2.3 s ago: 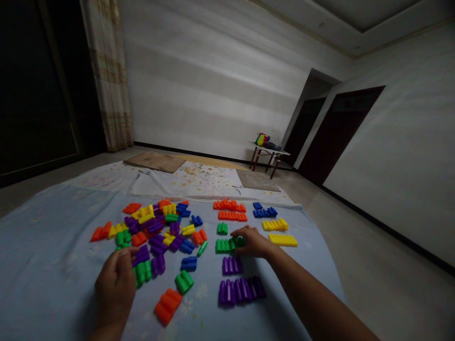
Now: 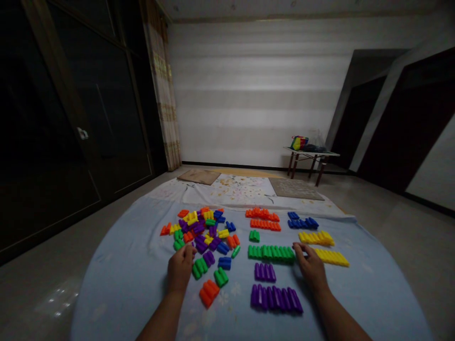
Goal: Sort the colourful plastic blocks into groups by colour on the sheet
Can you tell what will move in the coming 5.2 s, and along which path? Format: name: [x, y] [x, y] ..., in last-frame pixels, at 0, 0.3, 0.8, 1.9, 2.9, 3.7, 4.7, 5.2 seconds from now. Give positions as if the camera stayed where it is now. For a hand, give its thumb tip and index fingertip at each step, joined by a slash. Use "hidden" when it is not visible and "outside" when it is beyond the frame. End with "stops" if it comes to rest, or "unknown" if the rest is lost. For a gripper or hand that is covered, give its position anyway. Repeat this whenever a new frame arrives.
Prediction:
green three-prong block: [199, 268] [199, 268] [196, 264] [258, 226] [264, 236] stops
orange block: [209, 293] [209, 293] [209, 293] [209, 293] [209, 293] [218, 280] [282, 223] [275, 211]
left hand: [191, 244]/[195, 251] [182, 243]/[190, 250] [180, 243]/[187, 248] [179, 244]/[187, 247] [179, 244]/[187, 248] [183, 244]/[190, 249] [187, 244]/[189, 248] unknown
right hand: [295, 246]/[293, 245] [282, 249]/[280, 245] [191, 275]/[201, 258] [262, 233]/[255, 221] [235, 262]/[231, 253] [215, 288]/[213, 274] [281, 226]/[283, 219] [274, 213]/[276, 208]

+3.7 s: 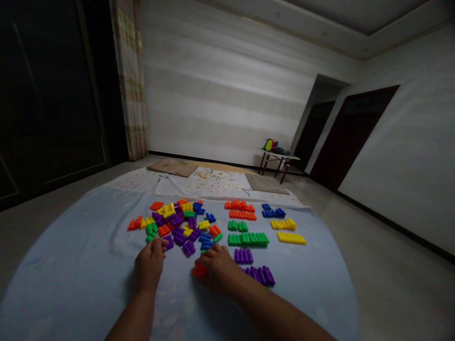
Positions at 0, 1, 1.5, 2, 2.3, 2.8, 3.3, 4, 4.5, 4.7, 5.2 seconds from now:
orange block: [200, 271] [258, 214] [252, 205] [252, 209] [250, 207] [251, 208] [243, 206] [251, 207] stops
purple three-prong block: [168, 242] [168, 242] [168, 242] [168, 242] [168, 242] [168, 242] [168, 242] [168, 242] [171, 253] [170, 253] [233, 235]
right hand: [197, 279]/[194, 266] [258, 216]/[259, 210] [251, 205]/[253, 201] [254, 207]/[255, 205] [252, 206]/[253, 205] [253, 206]/[253, 207] [245, 204]/[243, 202] [178, 247]/[174, 235] [171, 262]/[168, 248] [168, 263]/[166, 252] [228, 240]/[231, 224]

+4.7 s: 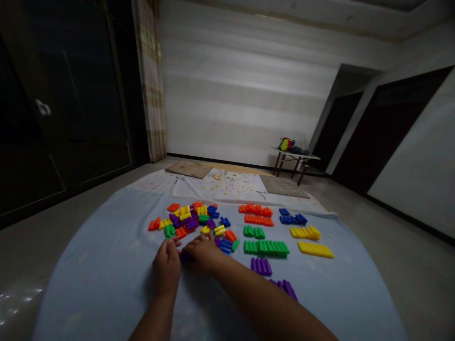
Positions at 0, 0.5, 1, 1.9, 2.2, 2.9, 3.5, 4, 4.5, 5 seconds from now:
purple three-prong block: [186, 256] [250, 242] [287, 269] [276, 265] stops
purple two-prong block: [204, 252] [204, 252] [204, 252] [204, 252] [204, 252] [212, 254] [223, 264] [223, 272] [245, 261] [249, 260]
left hand: [173, 241]/[179, 239] [175, 242]/[181, 240] [175, 245]/[180, 241] [175, 244]/[180, 241] [178, 244]/[183, 243] [212, 261]/[216, 249] [230, 267]/[224, 257] [224, 281]/[228, 262] [250, 270]/[248, 257] [252, 268]/[253, 257]
right hand: [184, 266]/[183, 254] [245, 248]/[247, 231] [286, 265]/[288, 259] [280, 263]/[277, 257] [291, 256]/[287, 258] [293, 255]/[288, 257] [294, 254]/[289, 257] stops

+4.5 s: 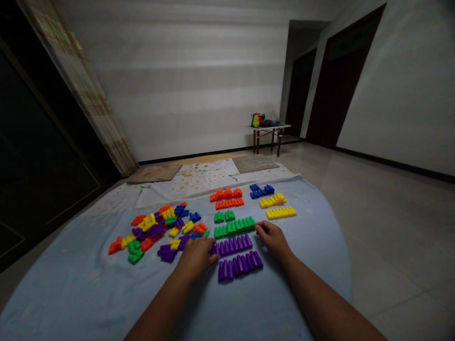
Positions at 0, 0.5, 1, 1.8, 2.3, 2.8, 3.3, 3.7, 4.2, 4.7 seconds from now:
yellow block: [175, 244] [175, 244] [175, 244] [173, 245] [184, 231] [183, 231] [186, 235] [184, 237] [182, 241] [179, 244]
small purple block: hidden [184, 244] [184, 244] [179, 251] [190, 236] [171, 230] [152, 234] [167, 232] [187, 211] [258, 229]
purple two-prong block: [166, 253] [166, 253] [168, 254] [163, 249] [174, 239] [174, 242] [158, 243] [172, 243] [178, 244] [195, 247]
left hand: [217, 258]/[217, 245] [219, 255]/[221, 243] [174, 255]/[172, 249] [167, 254]/[162, 241] [177, 246]/[167, 232] [174, 251]/[162, 237] [161, 249]/[146, 239] [170, 251]/[159, 237] [177, 253]/[170, 237] [193, 256]/[192, 239]
right hand: [256, 226]/[254, 230] [257, 225]/[255, 229] [256, 225]/[255, 228] [256, 227]/[254, 229] [255, 228]/[253, 228] [185, 237]/[187, 222] [187, 241]/[185, 238] [167, 233]/[170, 230] [183, 213]/[189, 213] [255, 224]/[256, 227]

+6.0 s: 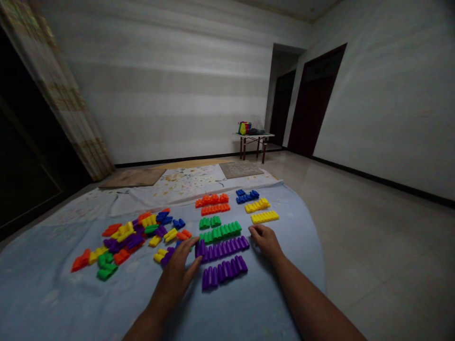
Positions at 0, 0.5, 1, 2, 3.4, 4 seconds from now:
yellow block: [160, 255] [160, 255] [160, 255] [156, 250] [192, 238] [187, 264]
purple two-prong block: [200, 249] [243, 241] stops
purple block: [168, 257] [168, 257] [168, 257] [140, 258] [141, 263] [157, 266]
left hand: [200, 257]/[199, 239] [242, 246]/[244, 233] [212, 240]/[213, 234] [138, 260]/[140, 257] [150, 262]/[149, 253] [166, 266]/[163, 256]
right hand: [250, 227]/[248, 231] [251, 225]/[249, 231] [251, 227]/[250, 231] [251, 227]/[249, 230] [195, 236]/[191, 232] [187, 275]/[176, 265]

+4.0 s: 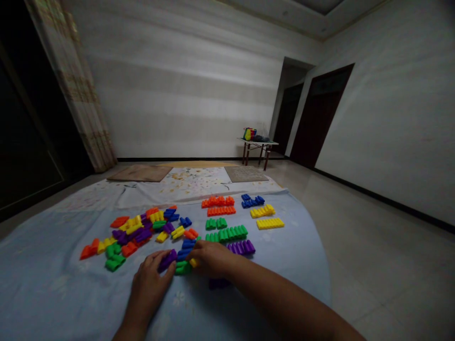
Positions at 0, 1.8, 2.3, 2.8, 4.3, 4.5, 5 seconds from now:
yellow block: [194, 261] [265, 234] [278, 215] [281, 220] [277, 223] stops
purple block: [167, 260] [168, 257] [167, 258] [170, 258] [217, 238] [233, 235] [242, 245]
left hand: [174, 262]/[171, 251] [173, 260]/[170, 251] [172, 260]/[164, 251] [171, 264]/[166, 250] [156, 263]/[159, 250] stops
right hand: [195, 273]/[185, 261] [263, 237]/[264, 230] [280, 219]/[281, 216] [277, 218]/[278, 216] [221, 243]/[217, 229] [236, 240]/[232, 227] [242, 254]/[236, 241]

